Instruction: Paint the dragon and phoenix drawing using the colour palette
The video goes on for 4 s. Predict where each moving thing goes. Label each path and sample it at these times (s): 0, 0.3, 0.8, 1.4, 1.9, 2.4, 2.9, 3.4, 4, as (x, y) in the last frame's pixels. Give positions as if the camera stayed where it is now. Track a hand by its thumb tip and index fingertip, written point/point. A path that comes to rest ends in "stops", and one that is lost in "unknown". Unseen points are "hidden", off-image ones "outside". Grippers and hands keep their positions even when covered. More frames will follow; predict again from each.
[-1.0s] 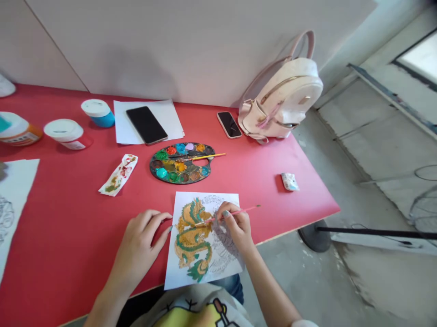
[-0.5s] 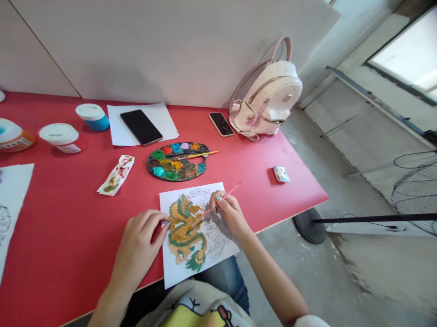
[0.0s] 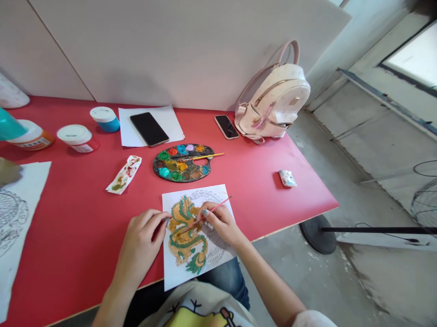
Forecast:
pink paintbrush: (205, 215) (205, 214) (208, 213) (209, 212) (210, 212) (211, 212) (212, 211) (213, 210) (217, 207)
right hand: (203, 208)/(199, 222) (206, 206)/(203, 223) (208, 204)/(204, 224) (208, 202)/(204, 223) (209, 202)/(204, 222) (210, 201)/(205, 222) (211, 200)/(207, 221) (211, 201)/(206, 221) (216, 198)/(209, 218)

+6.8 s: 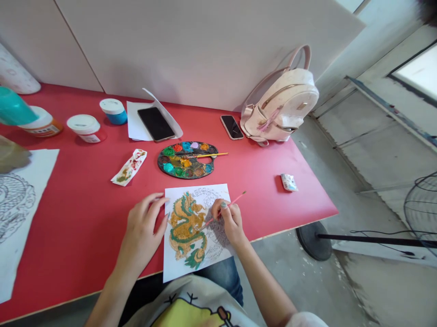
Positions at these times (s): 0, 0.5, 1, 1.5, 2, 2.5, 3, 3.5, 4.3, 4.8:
left hand: (164, 213)/(168, 201) (168, 216)/(174, 197) (167, 216)/(176, 202) stops
right hand: (223, 201)/(216, 222) (227, 198)/(215, 215) (221, 196)/(209, 209) (221, 196)/(208, 208) (222, 195)/(209, 208) (224, 197)/(211, 212) (225, 197)/(212, 213) (226, 198)/(214, 214) (225, 197)/(213, 215) (224, 199)/(213, 218)

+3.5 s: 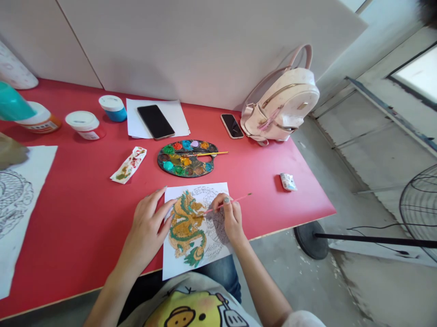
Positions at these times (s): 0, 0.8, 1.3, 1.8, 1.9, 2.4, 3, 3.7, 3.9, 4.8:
pink paintbrush: (223, 205) (224, 205) (221, 209) (224, 205) (220, 207) (221, 205) (223, 205) (229, 202) (221, 203) (251, 206)
left hand: (168, 214)/(176, 200) (168, 214)/(176, 200) (168, 214)/(176, 200) (168, 214)/(177, 200) (168, 214)/(177, 200) (168, 214)/(177, 200) (168, 214)/(177, 200) (170, 213)/(171, 189) (170, 214)/(174, 191) (165, 216)/(176, 209)
right hand: (226, 196)/(213, 213) (225, 196)/(213, 213) (224, 198)/(212, 216) (226, 197)/(213, 213) (224, 197)/(212, 214) (225, 197)/(211, 213) (227, 195)/(214, 212) (228, 196)/(214, 208) (221, 198)/(208, 205) (247, 200)/(238, 198)

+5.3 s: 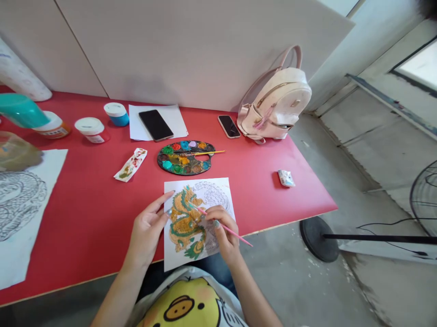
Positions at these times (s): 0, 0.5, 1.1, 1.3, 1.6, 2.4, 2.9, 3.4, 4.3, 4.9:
pink paintbrush: (222, 225) (210, 225) (210, 222) (210, 222) (209, 223) (211, 224) (216, 224) (227, 232) (222, 223) (236, 227)
dragon and phoenix drawing sheet: (199, 222) (199, 221) (199, 222) (199, 222) (199, 221) (199, 221) (199, 221) (197, 215) (192, 203) (189, 201)
right hand: (216, 222)/(202, 223) (207, 222)/(190, 221) (207, 221)/(190, 219) (207, 222)/(190, 220) (206, 222)/(190, 221) (209, 221)/(192, 222) (215, 219)/(197, 225) (228, 226)/(210, 235) (213, 219)/(199, 221) (229, 217)/(218, 225)

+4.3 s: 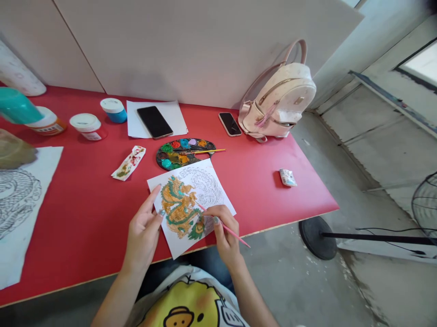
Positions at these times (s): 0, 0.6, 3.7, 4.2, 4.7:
pink paintbrush: (222, 224) (236, 228) (224, 238) (220, 240) (218, 240)
right hand: (212, 220)/(198, 221) (229, 218)/(218, 226) (208, 229)/(203, 239) (207, 233)/(200, 244) (205, 233)/(198, 243)

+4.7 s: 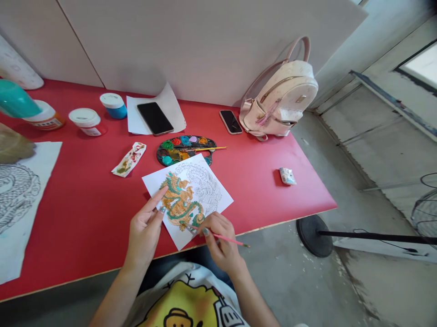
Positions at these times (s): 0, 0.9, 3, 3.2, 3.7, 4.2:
pink paintbrush: (220, 236) (211, 239) (268, 221) (272, 222) (270, 221) (295, 233)
dragon and phoenix drawing sheet: (188, 198) (188, 198) (214, 244) (217, 235) (214, 234) (230, 222)
left hand: (167, 205)/(163, 189) (169, 205)/(164, 188) (166, 279)/(186, 271) (176, 253)/(184, 257) (177, 244)/(180, 255) (183, 248)/(185, 228)
right hand: (207, 229)/(199, 239) (195, 231)/(186, 238) (251, 209)/(254, 211) (257, 209)/(259, 211) (253, 208)/(255, 211) (278, 209)/(278, 213)

